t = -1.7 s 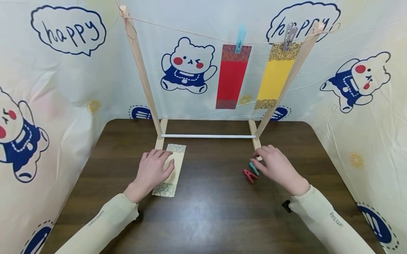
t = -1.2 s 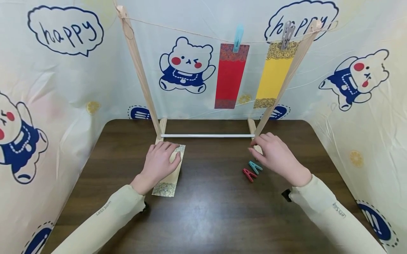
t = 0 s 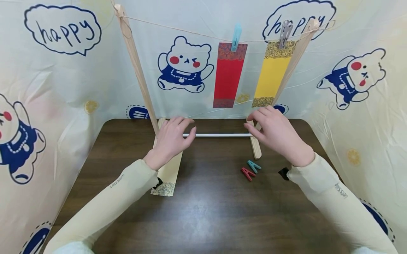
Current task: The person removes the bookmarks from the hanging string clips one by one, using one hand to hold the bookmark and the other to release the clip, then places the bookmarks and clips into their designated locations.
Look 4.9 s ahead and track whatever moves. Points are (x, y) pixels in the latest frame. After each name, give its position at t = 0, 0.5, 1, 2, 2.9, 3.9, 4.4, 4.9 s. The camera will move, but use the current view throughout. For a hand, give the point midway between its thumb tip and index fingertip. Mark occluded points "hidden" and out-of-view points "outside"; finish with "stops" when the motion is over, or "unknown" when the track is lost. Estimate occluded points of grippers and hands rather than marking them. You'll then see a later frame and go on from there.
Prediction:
light blue clothespin: (236, 37) (236, 37) (236, 37) (236, 37) (236, 38) (237, 40) (237, 33) (240, 28)
left hand: (188, 125) (196, 114) (199, 101) (209, 89) (211, 91) (212, 91) stops
right hand: (242, 125) (241, 112) (241, 93) (241, 40) (231, 24) (234, 27) (237, 19) (243, 16)

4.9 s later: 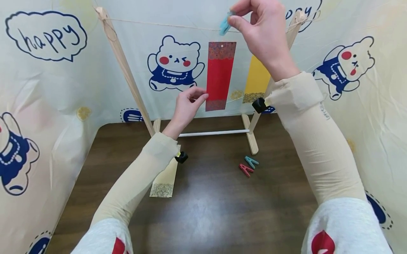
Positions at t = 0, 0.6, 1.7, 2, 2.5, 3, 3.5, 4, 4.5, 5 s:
red bookmark: (219, 77) (214, 84) (209, 98) (208, 102) (207, 111) (205, 120) (203, 129) (201, 136) (196, 144) (191, 150)
light blue clothespin: (226, 25) (232, 41) (239, 72) (240, 79) (241, 92) (242, 99) (241, 109) (241, 117) (239, 124) (240, 132)
left hand: (202, 93) (198, 99) (193, 113) (192, 117) (190, 125) (188, 133) (186, 142) (184, 148) (179, 156) (175, 162)
right hand: (226, 12) (231, 28) (237, 63) (238, 71) (238, 85) (238, 94) (237, 105) (236, 115) (238, 122) (239, 131)

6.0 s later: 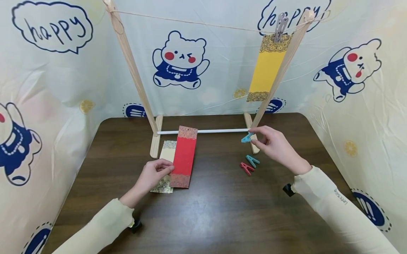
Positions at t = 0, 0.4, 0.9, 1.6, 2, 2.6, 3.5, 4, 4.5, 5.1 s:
red bookmark: (184, 157) (176, 159) (171, 161) (171, 162) (172, 164) (173, 164) (174, 172) stops
light blue clothespin: (247, 138) (246, 141) (246, 141) (245, 144) (246, 145) (246, 148) (240, 164) (239, 169) (239, 172) (239, 173)
left hand: (167, 169) (160, 170) (158, 171) (155, 172) (155, 173) (154, 173) (153, 163) stops
right hand: (246, 138) (245, 140) (245, 141) (244, 143) (244, 144) (244, 147) (240, 164) (238, 173) (238, 178) (237, 178)

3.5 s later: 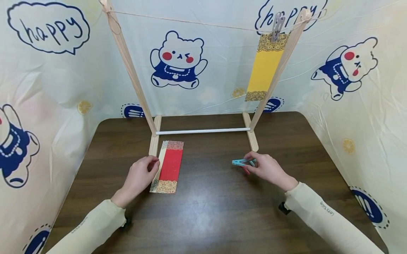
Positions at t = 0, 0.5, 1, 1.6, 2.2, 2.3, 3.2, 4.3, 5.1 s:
light blue clothespin: (239, 163) (238, 169) (238, 171) stops
left hand: (152, 163) (154, 164) (152, 163) (154, 162) (160, 160) (162, 159) (182, 146) (208, 123) (227, 100)
right hand: (239, 164) (237, 172) (237, 177) (236, 178) (237, 164) (238, 162) (249, 139) (267, 98) (281, 59)

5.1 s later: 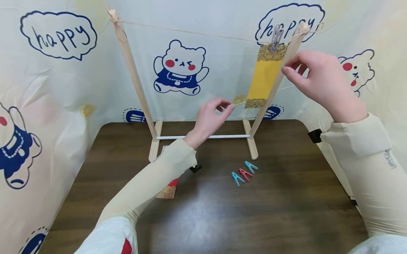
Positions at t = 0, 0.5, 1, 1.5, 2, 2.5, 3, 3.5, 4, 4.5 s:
yellow bookmark: (263, 77) (263, 77) (263, 77) (263, 79) (263, 80) (263, 80) (259, 81) (259, 82) (256, 86) (252, 90)
gray clothespin: (277, 37) (277, 37) (276, 38) (276, 37) (275, 39) (276, 40) (274, 40) (274, 35) (275, 38) (271, 53)
left hand: (227, 106) (237, 95) (245, 93) (247, 93) (245, 93) (245, 93) (242, 94) (241, 95) (238, 99) (235, 104)
right hand: (280, 68) (283, 39) (273, 27) (272, 28) (270, 27) (273, 28) (272, 26) (274, 19) (273, 26) (271, 45)

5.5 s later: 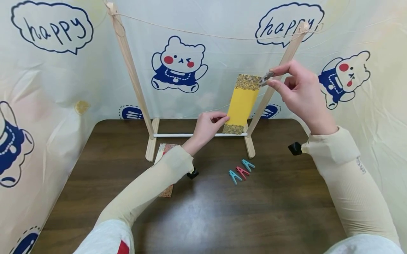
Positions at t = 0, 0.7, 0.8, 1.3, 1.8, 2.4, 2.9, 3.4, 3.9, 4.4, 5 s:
yellow bookmark: (242, 105) (231, 116) (231, 117) (223, 123) (216, 132) (206, 141) (199, 150) (193, 156) (187, 161) (180, 166) (172, 168)
gray clothespin: (266, 78) (264, 95) (263, 98) (260, 107) (258, 112) (252, 124) (249, 129) (245, 139) (243, 149) (241, 155) (238, 163)
left hand: (224, 117) (215, 127) (213, 129) (206, 135) (200, 145) (191, 153) (184, 161) (178, 168) (171, 173) (164, 176) (157, 175)
right hand: (264, 76) (262, 92) (261, 95) (259, 104) (254, 112) (246, 121) (244, 129) (246, 139) (244, 150) (240, 156) (237, 165)

